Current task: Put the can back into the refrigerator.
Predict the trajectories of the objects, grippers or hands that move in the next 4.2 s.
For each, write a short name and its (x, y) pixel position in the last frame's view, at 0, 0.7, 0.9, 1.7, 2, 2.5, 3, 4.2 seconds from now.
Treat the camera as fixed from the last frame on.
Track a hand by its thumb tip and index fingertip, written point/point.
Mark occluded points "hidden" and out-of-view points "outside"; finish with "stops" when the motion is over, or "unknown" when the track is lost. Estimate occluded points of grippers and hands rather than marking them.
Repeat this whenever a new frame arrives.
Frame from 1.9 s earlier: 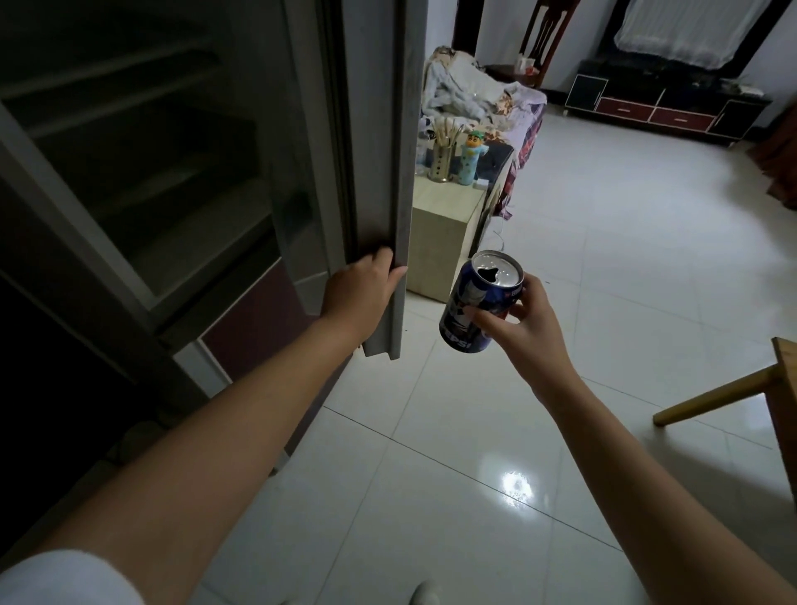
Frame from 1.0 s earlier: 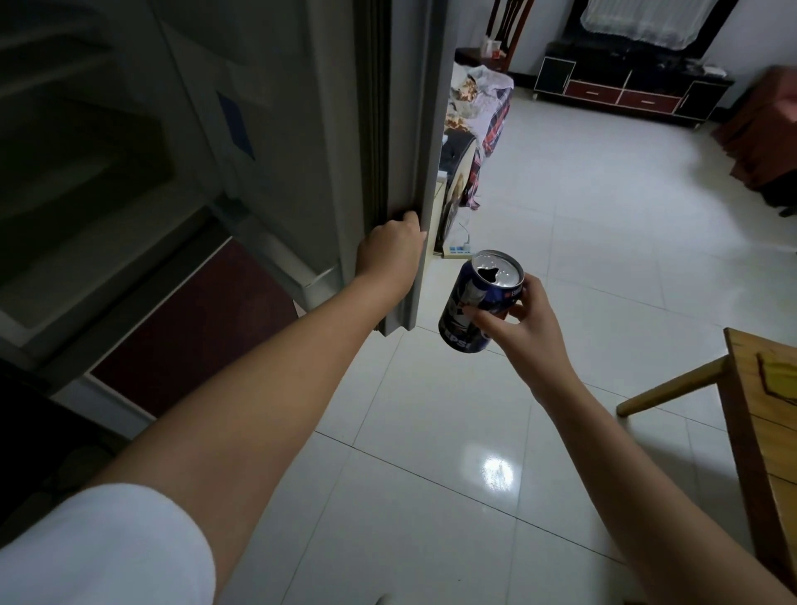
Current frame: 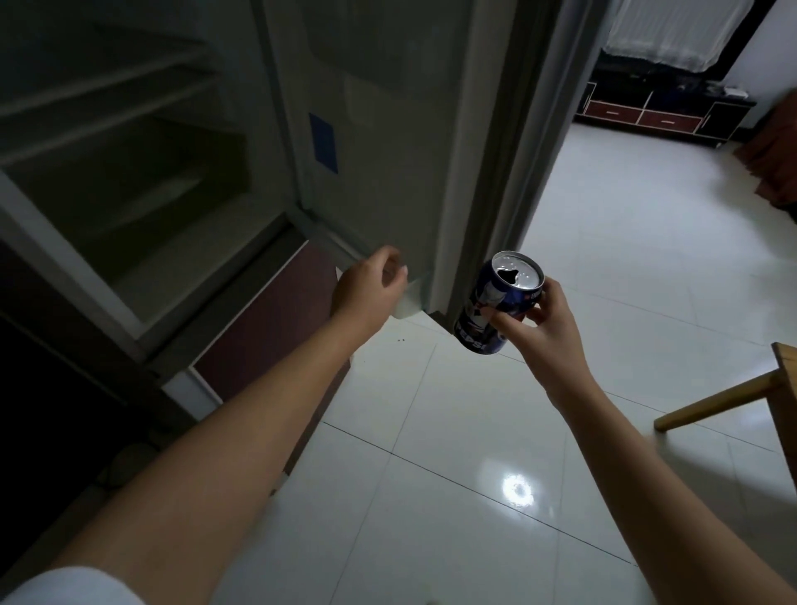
blue Pepsi can: (498, 302) (373, 298) (376, 270) (381, 214) (379, 236) (380, 244) (384, 250) (364, 257)
left hand: (402, 265)/(399, 260) (324, 302)/(347, 313) (331, 270)/(356, 287) (342, 208)/(360, 231) (340, 235)/(351, 242) (338, 259)/(350, 252) (336, 265)/(349, 253) (339, 280)/(349, 249)
right hand: (487, 312)/(513, 275) (361, 311)/(396, 272) (366, 281)/(398, 246) (368, 218)/(408, 199) (365, 240)/(403, 222) (366, 250)/(400, 232) (367, 256)/(407, 242) (454, 284)/(487, 263)

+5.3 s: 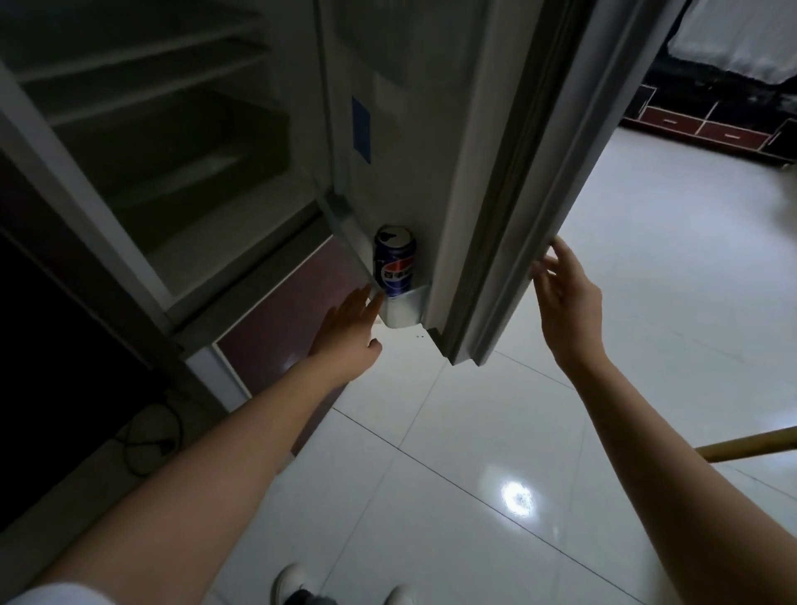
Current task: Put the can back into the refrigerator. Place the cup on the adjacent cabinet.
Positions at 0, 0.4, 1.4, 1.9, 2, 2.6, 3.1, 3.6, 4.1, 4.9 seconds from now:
maroon upper refrigerator door: (479, 168) (413, 178) (278, 132) (271, 117) (272, 114) (276, 123) (275, 173) (275, 173) hidden hidden
left hand: (376, 334)/(380, 283) (324, 349)/(315, 292) (214, 358)/(185, 295) (152, 331)/(121, 278) (146, 326)/(112, 275) (134, 324)/(102, 271) (244, 344)/(237, 302) (507, 424)/(513, 384) outside/(690, 569) outside
right hand: (536, 268)/(547, 231) (433, 285)/(442, 230) (202, 264)/(193, 185) (147, 246)/(121, 171) (143, 245)/(110, 167) (157, 248)/(119, 175) (327, 325)/(327, 285) (594, 492)/(614, 449) outside unknown

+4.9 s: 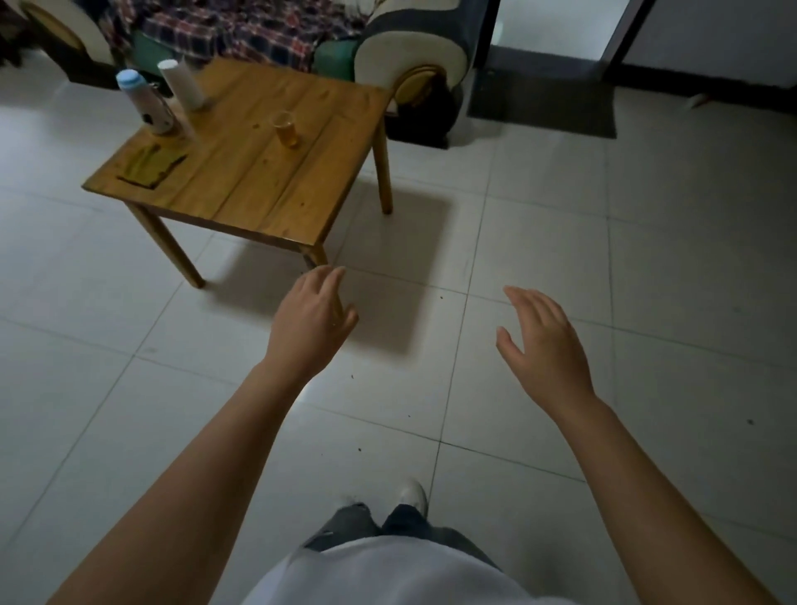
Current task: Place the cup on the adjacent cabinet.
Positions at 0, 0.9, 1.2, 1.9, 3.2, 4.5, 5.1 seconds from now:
clear plastic cup with amber drink: (285, 129) (285, 129) (285, 129) (285, 129) (285, 129) (284, 125) (281, 70)
left hand: (354, 305)/(341, 267) (417, 147)/(410, 122) (436, 106)/(429, 87) (437, 52)/(420, 38) (305, 94)/(282, 98) (305, 152)/(282, 152) (296, 102)/(285, 109)
right hand: (503, 329)/(509, 290) (511, 160)/(519, 135) (516, 117)/(521, 97) (494, 43)/(485, 28) (327, 62)/(308, 56) (291, 128)/(270, 116) (295, 73)/(266, 59)

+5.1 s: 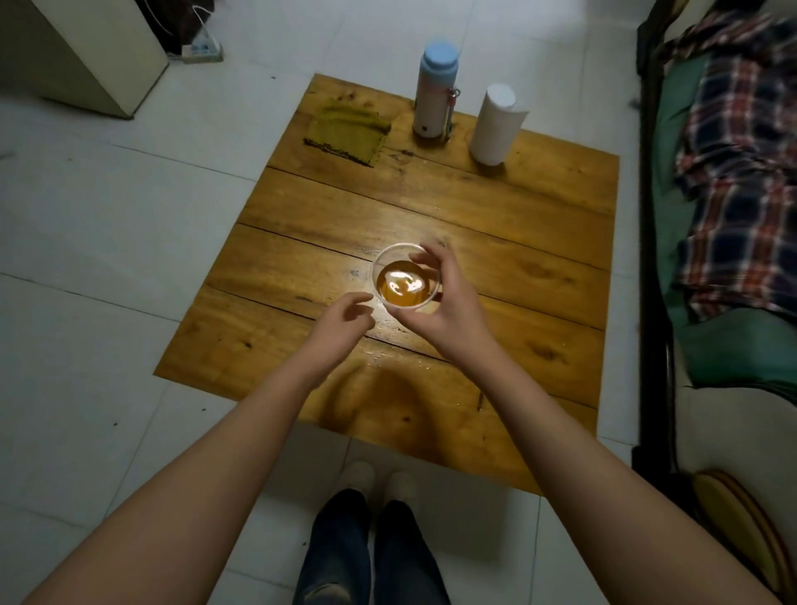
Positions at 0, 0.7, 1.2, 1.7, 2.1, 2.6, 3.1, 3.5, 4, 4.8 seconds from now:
clear plastic cup with amber drink: (406, 278) (200, 409) outside outside outside outside outside outside outside outside
left hand: (374, 315)/(374, 296) (183, 489)/(217, 415) outside outside outside outside outside outside outside outside
right hand: (384, 309)/(419, 243) (178, 485)/(184, 345) outside outside outside outside outside outside outside outside

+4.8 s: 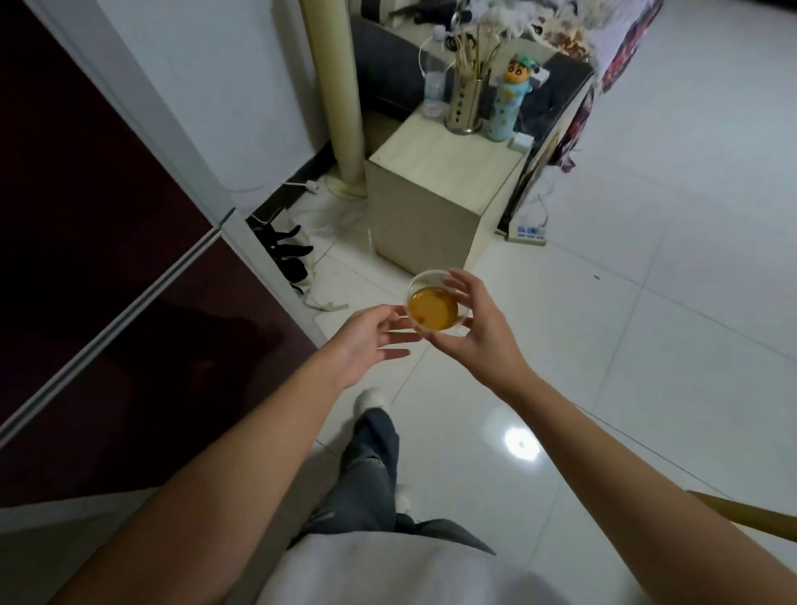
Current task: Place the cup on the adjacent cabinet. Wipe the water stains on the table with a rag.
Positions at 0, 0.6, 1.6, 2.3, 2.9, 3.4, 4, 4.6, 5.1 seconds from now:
clear plastic cup with amber drink: (435, 302) (466, 151) (476, 125) (464, 150) (462, 157) stops
left hand: (395, 317)/(415, 316) (434, 172)/(450, 173) (457, 143)/(461, 139) (454, 158)/(460, 152) (457, 163)/(460, 156) (452, 163)/(454, 156) (448, 117)/(448, 109) (470, 104)/(471, 85) (527, 146)/(533, 124)
right hand: (416, 332)/(446, 268) (449, 169)/(479, 128) (467, 132)/(484, 111) (458, 157)/(472, 137) (457, 164)/(469, 145) (458, 165)/(471, 144) (497, 116)/(503, 94) (528, 124)/(538, 100) (583, 195)/(607, 175)

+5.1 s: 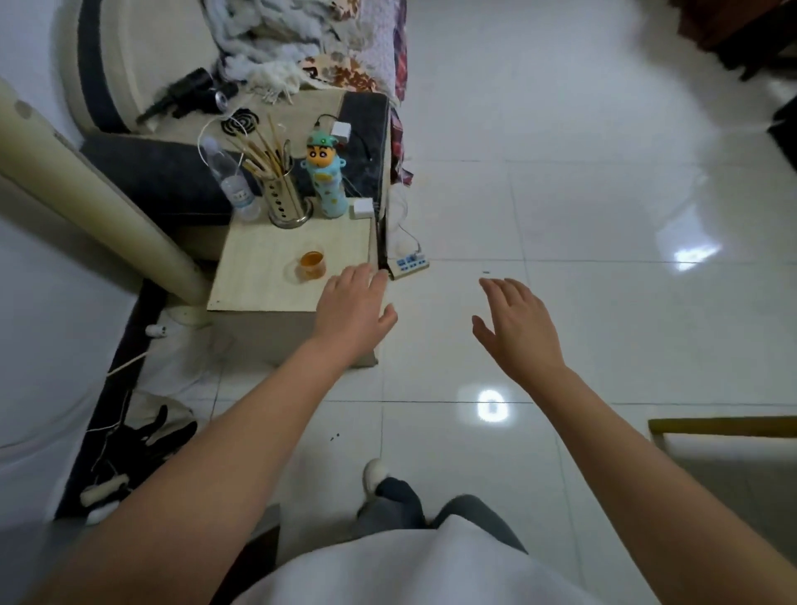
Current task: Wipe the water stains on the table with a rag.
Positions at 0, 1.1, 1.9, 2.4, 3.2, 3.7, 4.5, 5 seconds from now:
left hand: (391, 299)/(382, 264) outside outside unknown
right hand: (477, 322)/(487, 286) outside unknown

